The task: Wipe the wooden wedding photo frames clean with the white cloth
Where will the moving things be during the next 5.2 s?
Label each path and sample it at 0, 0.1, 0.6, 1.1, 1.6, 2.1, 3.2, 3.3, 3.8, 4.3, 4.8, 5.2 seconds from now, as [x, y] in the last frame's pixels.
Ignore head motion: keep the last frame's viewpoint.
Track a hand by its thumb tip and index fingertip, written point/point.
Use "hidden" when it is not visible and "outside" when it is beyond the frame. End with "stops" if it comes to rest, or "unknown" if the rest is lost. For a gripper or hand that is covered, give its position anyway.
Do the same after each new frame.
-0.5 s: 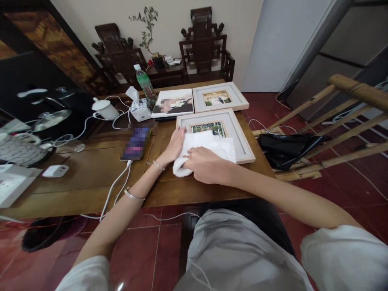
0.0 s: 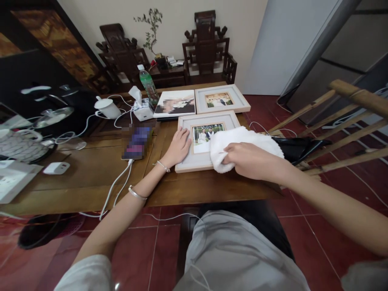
white cloth: [244, 147] [236, 150] [260, 150] [245, 119] [256, 139] [198, 111] [254, 136] [246, 126] [237, 131] [229, 132] [231, 138] [229, 137]
right hand: [234, 161]/[228, 168] [225, 163]/[220, 170] [244, 166]/[236, 169] [241, 130]/[231, 129] [250, 152]/[239, 153] [193, 123]/[188, 124] [249, 146]/[237, 149] [242, 135]/[230, 136] [232, 144]/[228, 146] [224, 144]/[211, 142] [230, 149]/[215, 152] [229, 149]/[210, 147]

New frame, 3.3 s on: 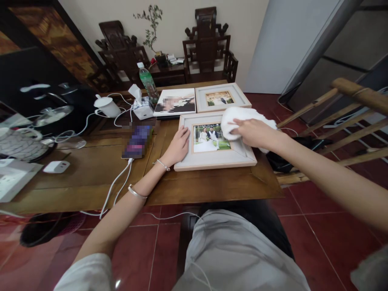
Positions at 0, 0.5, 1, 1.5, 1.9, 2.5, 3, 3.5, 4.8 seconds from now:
white cloth: [247, 125] [239, 130] [230, 131] [232, 138] [231, 136] [230, 144] [221, 117] [222, 155] [208, 132]
left hand: [188, 140]/[193, 131] [188, 140]/[192, 131] [188, 140]/[192, 131] [188, 140]/[191, 131] [188, 140]/[192, 131] [186, 140]/[192, 130] [185, 139]/[192, 130] [187, 139]/[192, 131] [182, 129]/[185, 119]
right hand: [244, 134]/[231, 135] [233, 144]/[229, 146] [225, 143]/[212, 141] [232, 148]/[215, 151] [231, 149]/[211, 146] [229, 158]/[214, 164] [220, 133]/[204, 129] [224, 168]/[208, 175] [197, 147]/[191, 149]

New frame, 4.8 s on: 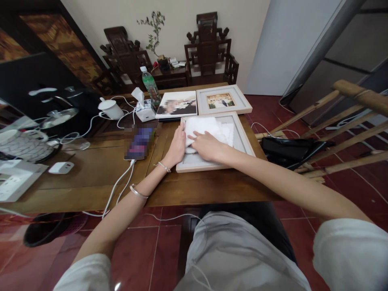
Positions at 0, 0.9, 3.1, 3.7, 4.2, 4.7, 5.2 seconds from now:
white cloth: [209, 133] [213, 119] [254, 150] [231, 118] [229, 148] [227, 120] [229, 152]
left hand: [183, 130]/[186, 121] [193, 137]/[194, 129] [191, 140]/[193, 132] stops
right hand: [198, 148]/[192, 150] [206, 129]/[196, 128] [253, 162]/[236, 166] [228, 132]/[218, 129] [232, 161]/[211, 161] [225, 131]/[212, 129] [235, 164]/[212, 165]

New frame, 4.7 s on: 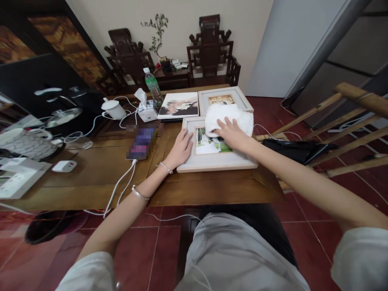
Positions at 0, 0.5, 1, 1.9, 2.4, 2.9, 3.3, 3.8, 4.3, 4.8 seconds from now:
white cloth: [229, 121] [230, 153] [228, 120] [229, 119] [230, 160] [210, 126] [210, 145] [209, 155] [219, 156] [239, 155]
left hand: [193, 142]/[193, 134] [194, 142]/[194, 134] [193, 142]/[192, 132] [189, 142]/[193, 134] [192, 141]/[193, 134] [189, 133]/[190, 126] [184, 130]/[189, 125] [189, 137]/[191, 128] [190, 135]/[191, 129] [193, 139]/[191, 129]
right hand: [226, 132]/[213, 130] [236, 166]/[213, 166] [228, 131]/[213, 130] [230, 131]/[214, 127] [232, 177]/[210, 177] [201, 139]/[192, 137] [208, 161]/[196, 163] [194, 172]/[190, 174] [205, 170]/[202, 174] [230, 170]/[221, 173]

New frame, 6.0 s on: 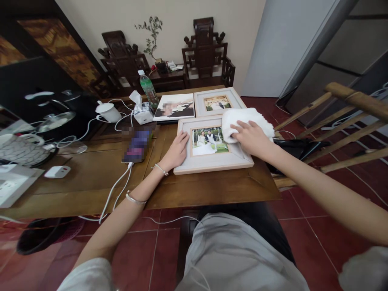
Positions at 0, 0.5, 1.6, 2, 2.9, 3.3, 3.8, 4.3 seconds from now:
white cloth: [247, 126] [259, 149] [221, 114] [250, 132] [233, 132] [228, 150] [223, 125] [224, 151]
right hand: [240, 136]/[233, 138] [255, 165]/[240, 165] [215, 122]/[210, 126] [244, 143]/[238, 147] [228, 147]/[221, 147] [227, 162]/[212, 163] [218, 134]/[210, 135] [223, 165]/[207, 164]

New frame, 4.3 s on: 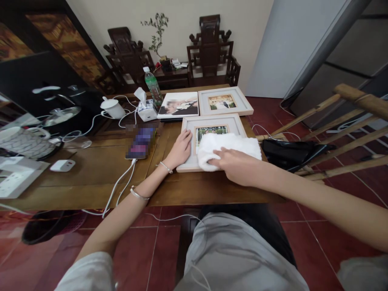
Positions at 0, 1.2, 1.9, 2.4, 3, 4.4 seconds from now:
white cloth: [229, 151] [216, 129] [210, 135] [216, 149] [206, 112] [251, 128]
left hand: [190, 143]/[193, 134] [191, 141]/[194, 131] [189, 136]/[188, 120] [193, 137]/[192, 127] [197, 141]/[194, 126] [195, 141]/[198, 137]
right hand: [227, 164]/[210, 163] [209, 141]/[198, 140] [202, 147]/[195, 152] [208, 166]/[201, 168] [194, 122]/[189, 119] [249, 139]/[233, 139]

